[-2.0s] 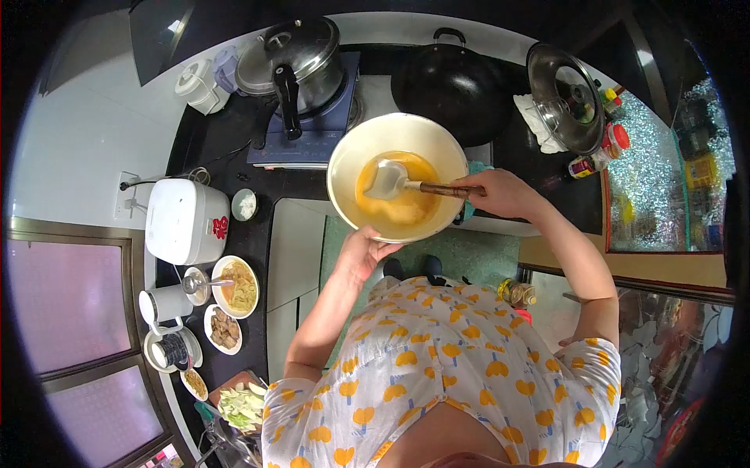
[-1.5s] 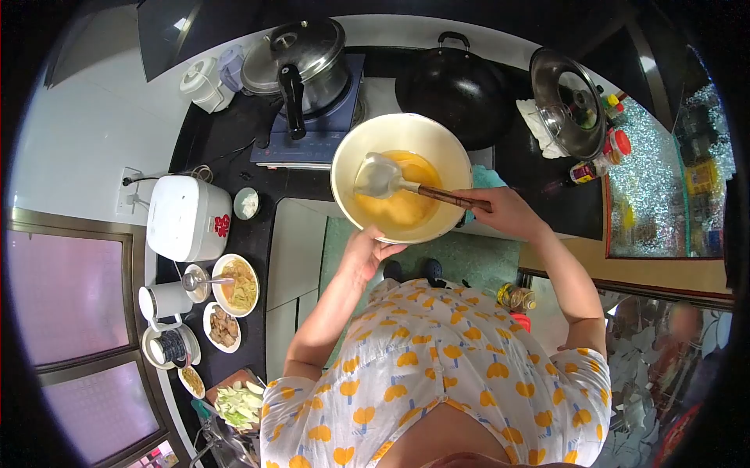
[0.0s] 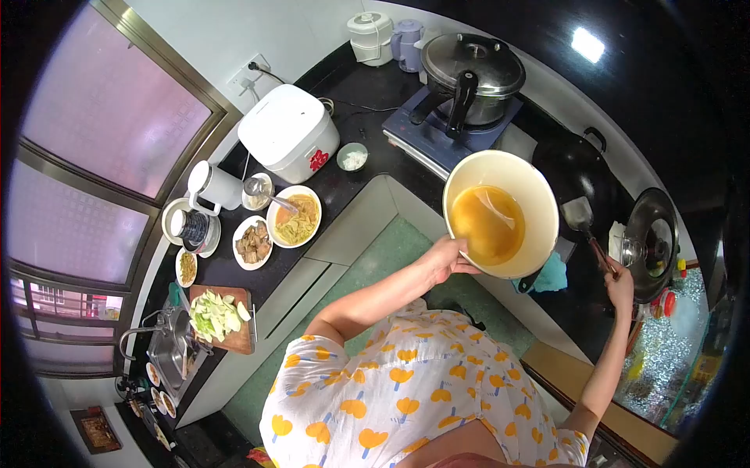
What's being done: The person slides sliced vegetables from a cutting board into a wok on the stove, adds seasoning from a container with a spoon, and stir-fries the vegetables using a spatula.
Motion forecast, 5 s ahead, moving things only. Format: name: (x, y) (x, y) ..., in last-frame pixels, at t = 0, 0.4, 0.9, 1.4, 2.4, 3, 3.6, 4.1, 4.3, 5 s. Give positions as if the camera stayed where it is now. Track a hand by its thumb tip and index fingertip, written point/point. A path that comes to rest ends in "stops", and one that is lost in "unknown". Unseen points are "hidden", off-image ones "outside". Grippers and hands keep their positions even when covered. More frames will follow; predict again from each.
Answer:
cream enamel pot: (500, 214) (482, 223) (480, 230) (484, 235) (451, 263) (347, 337) (262, 417) (239, 457) outside outside
metal spatula with wooden handle: (592, 240) (617, 203) (605, 213) (580, 224) (576, 233) (576, 233) hidden hidden hidden hidden
left hand: (474, 244)/(480, 241) (457, 255)/(463, 253) (454, 265)/(461, 263) (461, 272)/(466, 269) (433, 325)/(439, 313) (333, 405)/(342, 390) (273, 464)/(275, 453) outside outside outside
right hand: (611, 278)/(610, 259) (618, 250)/(623, 228) (608, 266)/(608, 243) (584, 256)/(594, 254) (547, 264)/(544, 250) (312, 345)/(277, 324) (309, 368)/(310, 361) (281, 374)/(285, 369) (242, 386)/(245, 382) (234, 407)/(234, 406)

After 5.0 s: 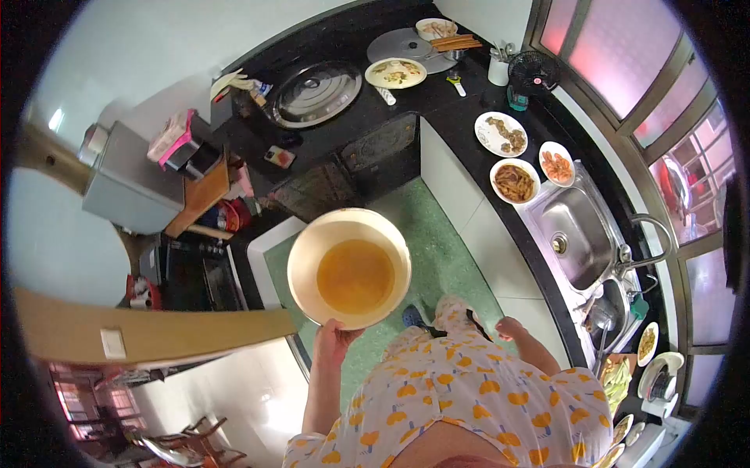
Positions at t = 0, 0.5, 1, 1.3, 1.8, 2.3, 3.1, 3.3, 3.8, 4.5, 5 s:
cream enamel pot: (349, 269) (351, 128) (352, 57) (358, 48) (370, 45) (380, 47) (381, 50) (381, 50) (381, 50) hidden hidden
cream lid with floral pattern: (395, 73) (395, 73) (395, 73) (395, 73) (392, 67) (384, 32) (375, 35) (376, 37) (389, 35) (389, 35) hidden
left hand: (341, 321)/(347, 310) (339, 146)/(347, 144) (339, 57)/(347, 59) (343, 46)/(349, 49) (354, 39)/(360, 43) (362, 46)/(368, 49) (344, 41)/(351, 46) (346, 38)/(353, 43) (355, 39)/(363, 44) (481, 67)/(492, 76) (556, 320)/(556, 329)
right hand: (500, 337)/(500, 336) (474, 258)/(474, 258) (406, 69)/(403, 65) (390, 62)/(391, 54) (389, 63)/(391, 59) (382, 21)/(383, 18) (370, 26)/(371, 23) (371, 27)/(372, 23) (385, 31)/(384, 26) (444, 166)/(449, 167) (519, 359)/(524, 361)

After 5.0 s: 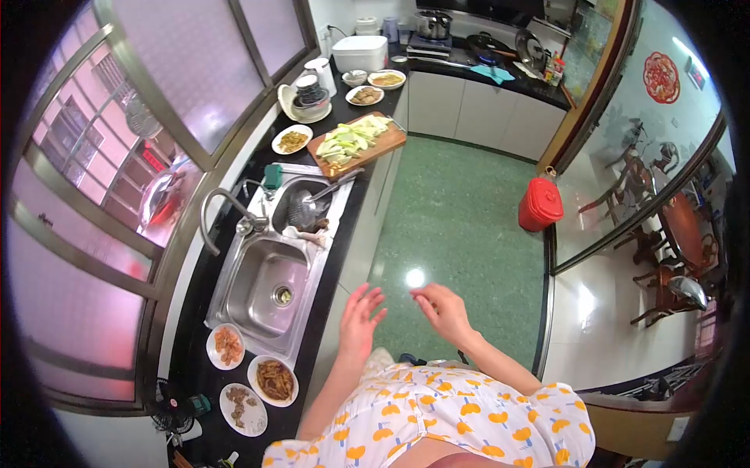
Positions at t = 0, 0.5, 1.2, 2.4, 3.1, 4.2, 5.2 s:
left hand: (364, 301)/(366, 287) (446, 177)/(445, 166) (481, 131)/(469, 91) (486, 55)/(485, 57) (454, 76)/(451, 79) (465, 89)/(464, 89) (462, 89)/(462, 89)
right hand: (419, 302)/(415, 294) (442, 168)/(430, 189) (471, 97)/(468, 112) (480, 48)/(480, 55) (507, 70)/(508, 76) (506, 62)/(507, 69) (504, 60)/(504, 68)

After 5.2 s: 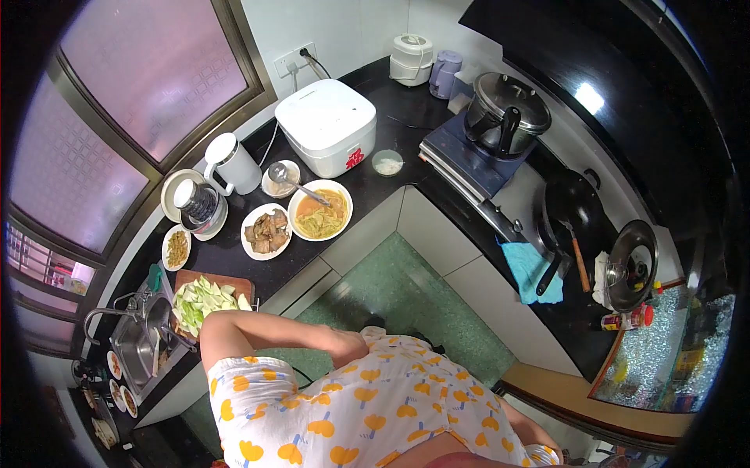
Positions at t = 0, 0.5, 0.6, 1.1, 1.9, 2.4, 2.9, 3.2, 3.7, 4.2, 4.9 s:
left hand: (347, 371)/(355, 365) (346, 370)/(354, 363) (346, 370)/(354, 363) (346, 370)/(357, 362) (346, 369)/(358, 361) (346, 369)/(357, 361) (344, 369)/(355, 360) (344, 368)/(356, 360) (348, 366)/(357, 359) (337, 346)/(341, 344) (342, 311)/(340, 310)

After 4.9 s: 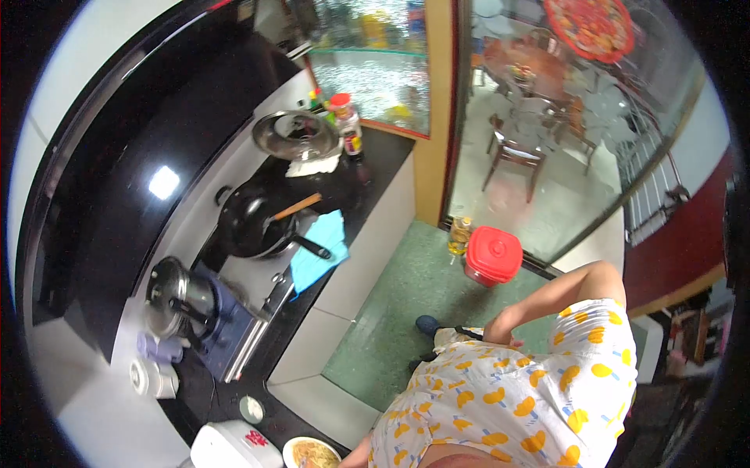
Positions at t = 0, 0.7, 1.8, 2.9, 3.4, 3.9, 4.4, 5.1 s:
left hand: (389, 442)/(391, 441) (459, 384)/(455, 387) (532, 329)/(521, 334) (695, 207)/(691, 173) (688, 213)/(691, 178) (694, 215)/(684, 192) (527, 302)/(520, 306) (485, 313)/(474, 316)
right hand: (515, 348)/(511, 345) (550, 327)/(545, 324) (583, 282)/(575, 285) (585, 287)/(578, 288) (585, 293)/(577, 294) (588, 287)/(580, 288) (583, 265)/(576, 265) (539, 263)/(534, 263)

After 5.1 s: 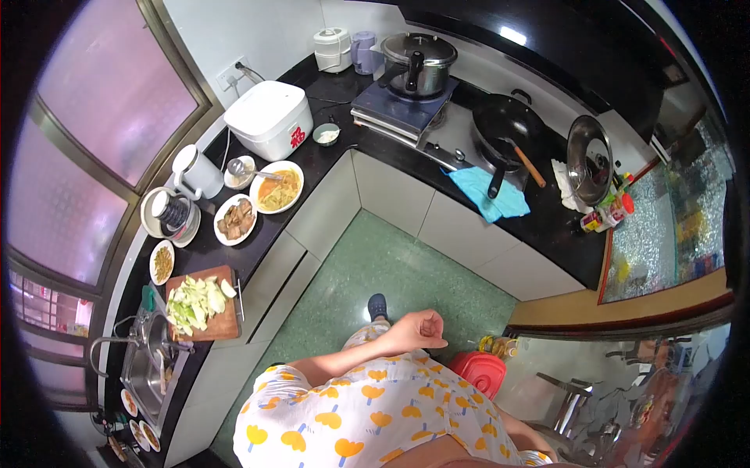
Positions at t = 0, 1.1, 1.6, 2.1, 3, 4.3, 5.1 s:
metal spatula with wooden handle: (524, 159) (521, 151) (525, 148) (524, 152) (502, 162) stops
wooden cutting board with sliced vegetables: (203, 304) (203, 304) (203, 304) (203, 304) (203, 304) (236, 323) (237, 305)
left hand: (442, 345)/(440, 334) (391, 206)/(397, 212) (414, 209)/(418, 215) (418, 220)/(423, 223) (245, 314)/(246, 312) (282, 362)/(278, 356) (251, 377)/(252, 367)
right hand: (476, 413)/(475, 409) (536, 178)/(538, 165) (537, 172)/(540, 158) (542, 175)/(538, 159) (390, 215)/(382, 211) (246, 295)/(247, 300) (264, 296)/(255, 292)

